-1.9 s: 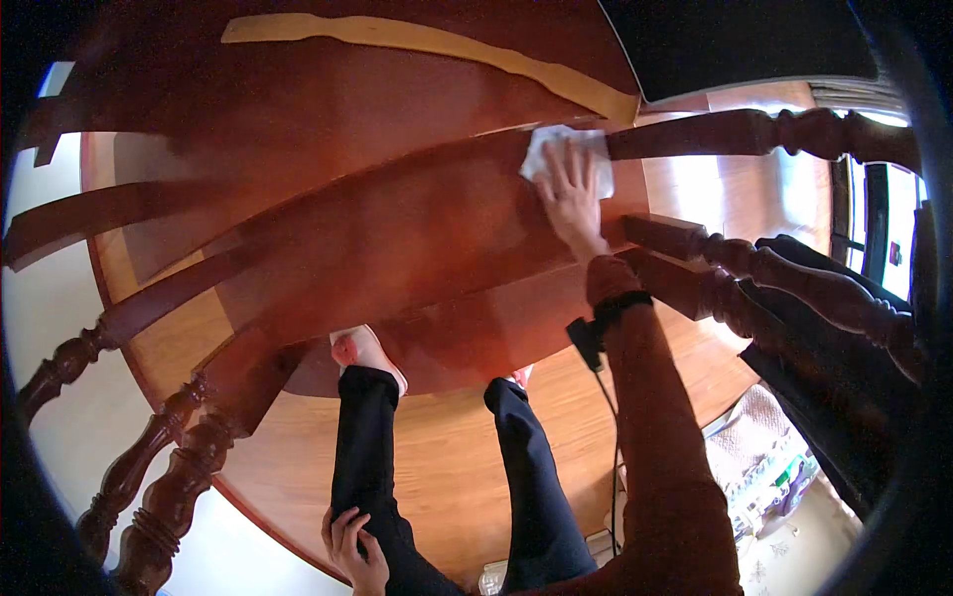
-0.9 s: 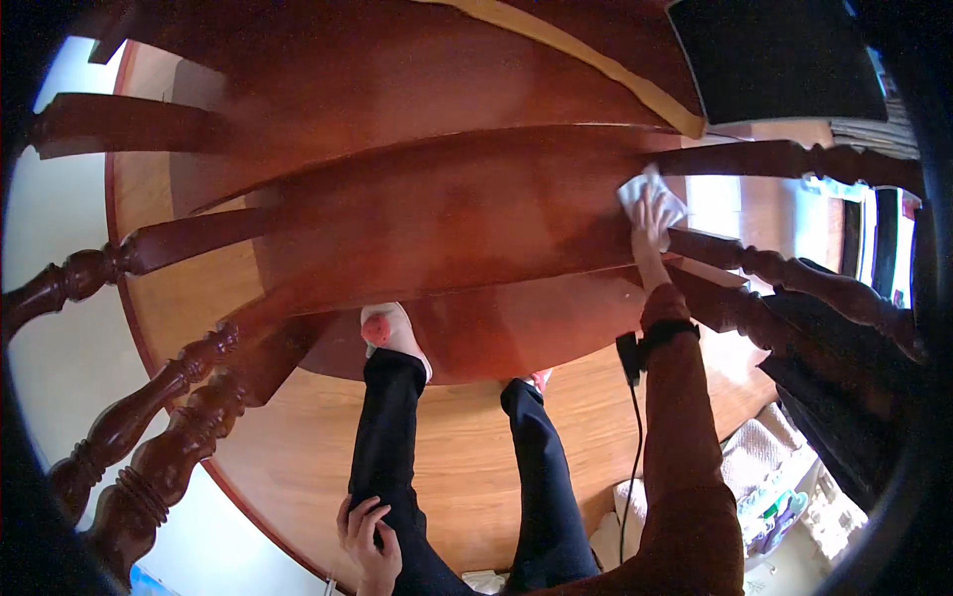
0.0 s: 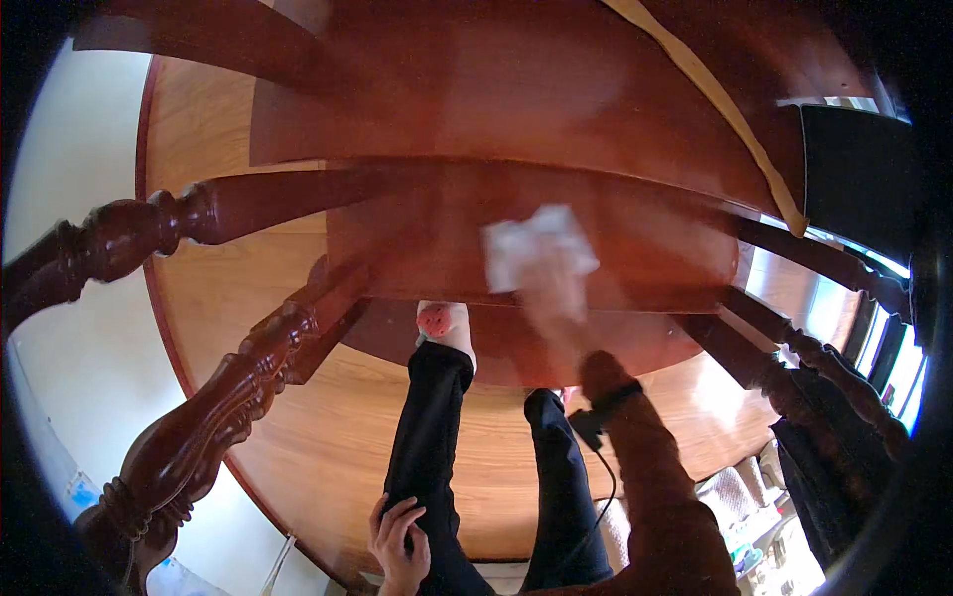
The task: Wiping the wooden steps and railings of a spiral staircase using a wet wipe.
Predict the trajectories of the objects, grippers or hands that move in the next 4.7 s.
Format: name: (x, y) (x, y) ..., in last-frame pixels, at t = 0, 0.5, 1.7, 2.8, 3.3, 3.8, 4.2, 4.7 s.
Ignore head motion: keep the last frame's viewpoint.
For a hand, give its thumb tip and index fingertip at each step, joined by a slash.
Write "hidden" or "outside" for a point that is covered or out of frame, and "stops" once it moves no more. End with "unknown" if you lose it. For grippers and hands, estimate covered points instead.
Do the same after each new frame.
white wet wipe: (539, 247) (430, 214) (454, 217) (643, 307) (602, 265) (395, 277) (664, 292) (621, 279)
left hand: (414, 528)/(422, 514) (428, 526)/(435, 512) (428, 524)/(438, 511) (483, 516)/(489, 503) (455, 453)/(464, 445) (448, 433)/(459, 426) (448, 432)/(458, 427) (471, 428)/(480, 424)
right hand: (531, 279)/(530, 259) (419, 253)/(405, 216) (444, 260)/(434, 221) (637, 323)/(647, 303) (577, 270)/(605, 257) (394, 301)/(393, 274) (645, 293)/(665, 291) (611, 292)/(622, 276)

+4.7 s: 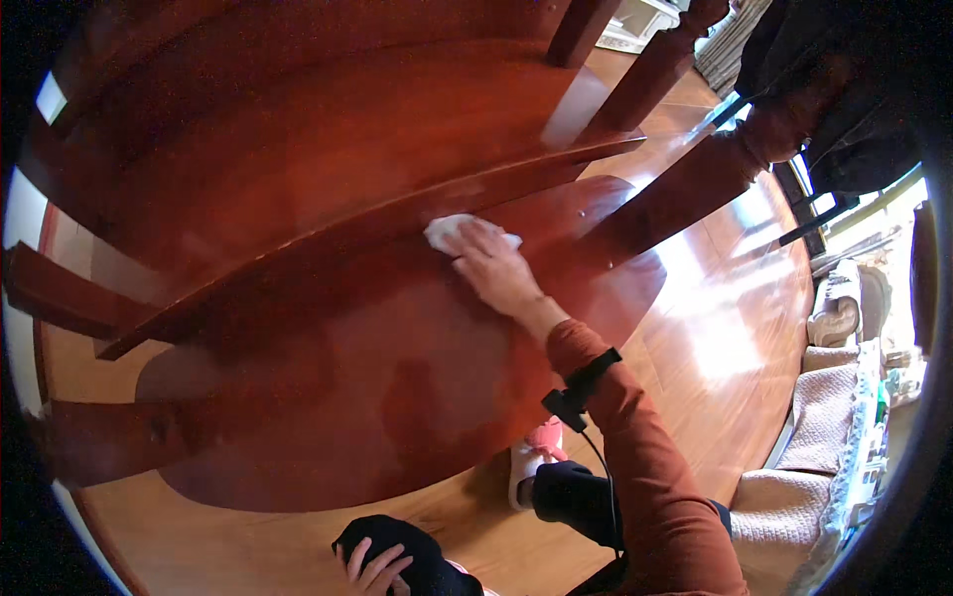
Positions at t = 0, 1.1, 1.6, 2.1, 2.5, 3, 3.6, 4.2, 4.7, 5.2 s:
white wet wipe: (459, 234) (562, 240) (648, 267) (644, 275) (402, 442) (541, 341) (626, 294) (402, 474) (290, 458) (338, 428)
left hand: (398, 574)/(410, 562) (381, 561)/(390, 549) (376, 562)/(384, 549) (376, 564)/(383, 554) (376, 561)/(387, 549) (366, 573)/(379, 562) (241, 532)/(224, 509) (206, 495)/(181, 481) outside/(350, 582) outside/(347, 585)
right hand: (461, 261)/(457, 231) (579, 275)/(561, 241) (641, 287)/(649, 269) (626, 287)/(635, 267) (411, 489)/(386, 451) (519, 376)/(536, 338) (610, 321)/(611, 294) (424, 502)/(390, 480) (323, 487)/(284, 470) (384, 455)/(332, 448)

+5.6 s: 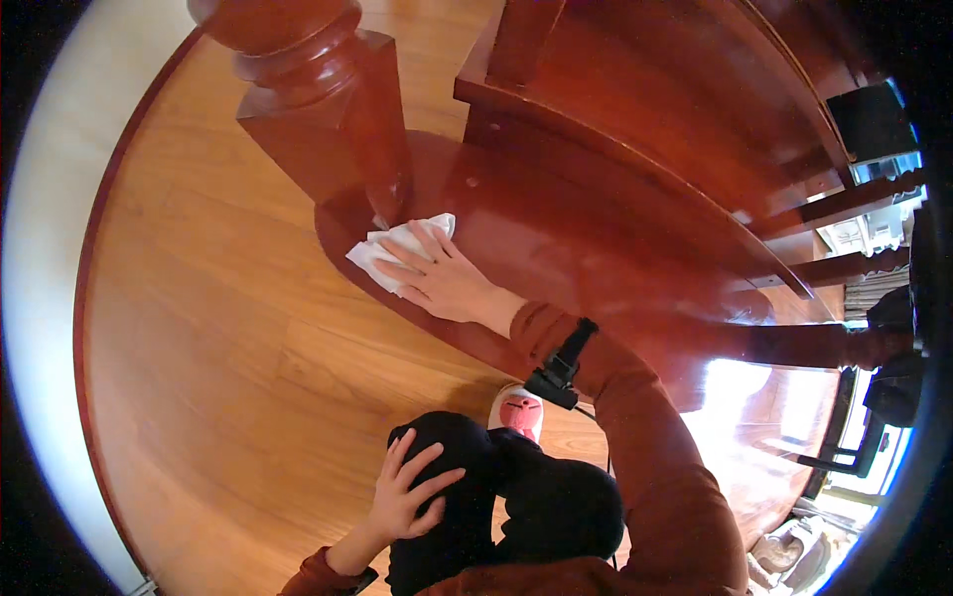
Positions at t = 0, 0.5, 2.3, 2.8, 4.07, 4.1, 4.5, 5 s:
white wet wipe: (399, 250) (697, 263) (431, 187) (329, 246) (318, 197) (318, 202) (382, 255) (420, 327)
left hand: (443, 499)/(461, 474) (440, 523)/(460, 504) (425, 507)/(436, 483) (430, 540)/(445, 518) (392, 540)/(399, 520) (390, 535)/(398, 514) (385, 536)/(396, 518) (390, 539)/(401, 522)
right hand: (408, 293)/(382, 265) (683, 239)/(711, 245) (420, 238)/(416, 197) (330, 306)/(326, 256) (331, 238)/(328, 209) (328, 241)/(322, 210) (391, 292)/(383, 253) (434, 301)/(418, 310)

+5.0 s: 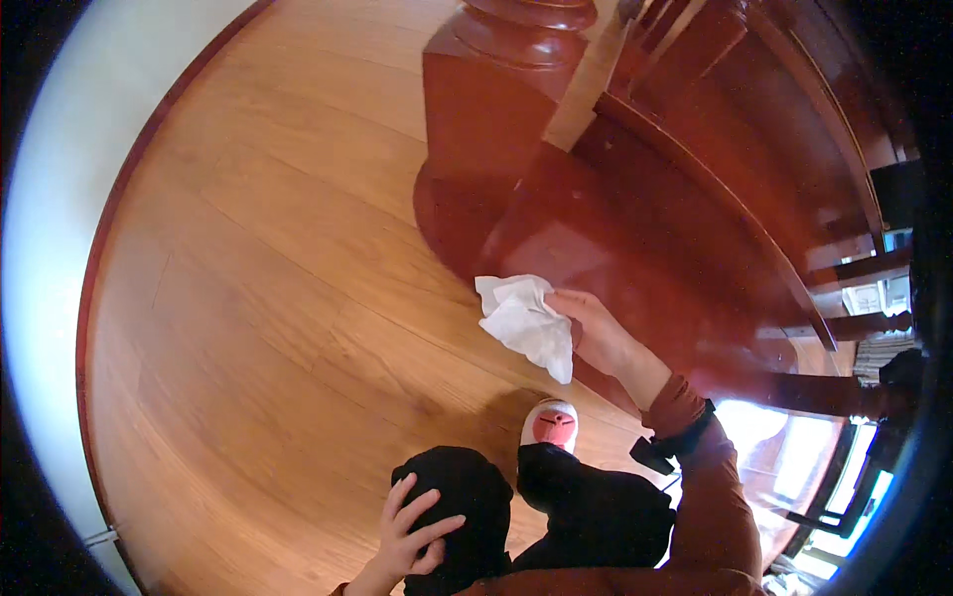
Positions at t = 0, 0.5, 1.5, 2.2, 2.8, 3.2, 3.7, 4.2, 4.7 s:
white wet wipe: (524, 322) (535, 342) (548, 267) (590, 180) (512, 286) (563, 235) (569, 178) (660, 217) (711, 377)
left hand: (440, 539)/(461, 522) (455, 539)/(480, 524) (454, 540)/(472, 524) (447, 548)/(459, 528) (459, 531)/(475, 510) (453, 511)/(469, 488) (502, 493)/(515, 465) (522, 482)/(536, 460) (551, 463)/(569, 442)
right hand: (547, 298)/(523, 305) (568, 317)/(539, 321) (560, 289)/(550, 262) (596, 207)/(590, 179) (532, 308)/(519, 297) (592, 251)/(572, 241) (603, 217)/(578, 186) (697, 229)/(656, 209) (721, 384)/(707, 370)

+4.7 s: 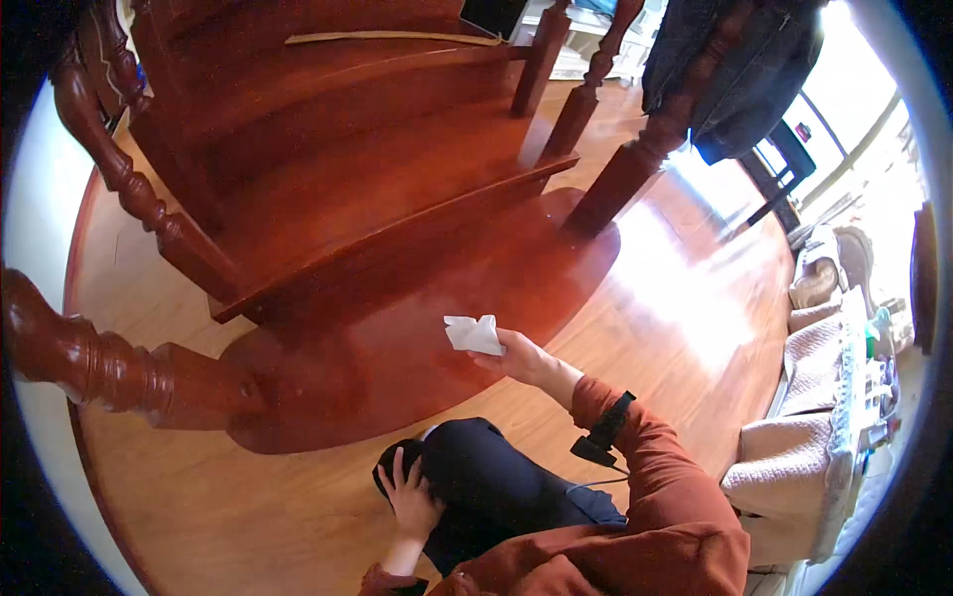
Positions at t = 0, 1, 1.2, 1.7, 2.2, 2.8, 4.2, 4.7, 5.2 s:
white wet wipe: (474, 334) (491, 209) outside hidden hidden (896, 230) (752, 38) outside outside
left hand: (440, 488)/(434, 468) (450, 509)/(444, 487) (396, 506)/(383, 455) unknown
right hand: (484, 330)/(467, 331) (536, 196)/(487, 206) outside/(588, 10) unknown

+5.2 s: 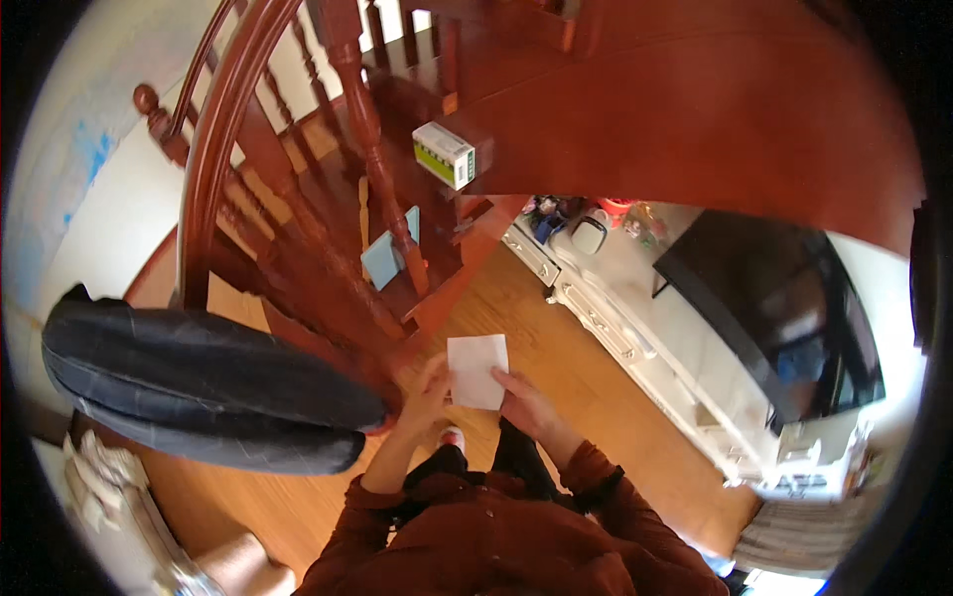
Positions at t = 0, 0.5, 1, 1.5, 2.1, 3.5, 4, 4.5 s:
white wet wipe: (478, 370) (521, 288) (496, 219) (499, 217) (438, 227) (482, 237) (500, 226) (496, 223)
left hand: (452, 373)/(456, 359) (470, 450)/(469, 443) (490, 503)/(494, 499) (481, 503)/(483, 500) (468, 503)/(474, 503) (481, 502)/(484, 497) stops
right hand: (499, 369)/(478, 366) (527, 285)/(527, 286) (502, 226)/(496, 210) (509, 230)/(504, 217) (459, 245)/(442, 220) (500, 250)/(479, 228) (514, 236)/(492, 210) (512, 233)/(492, 209)

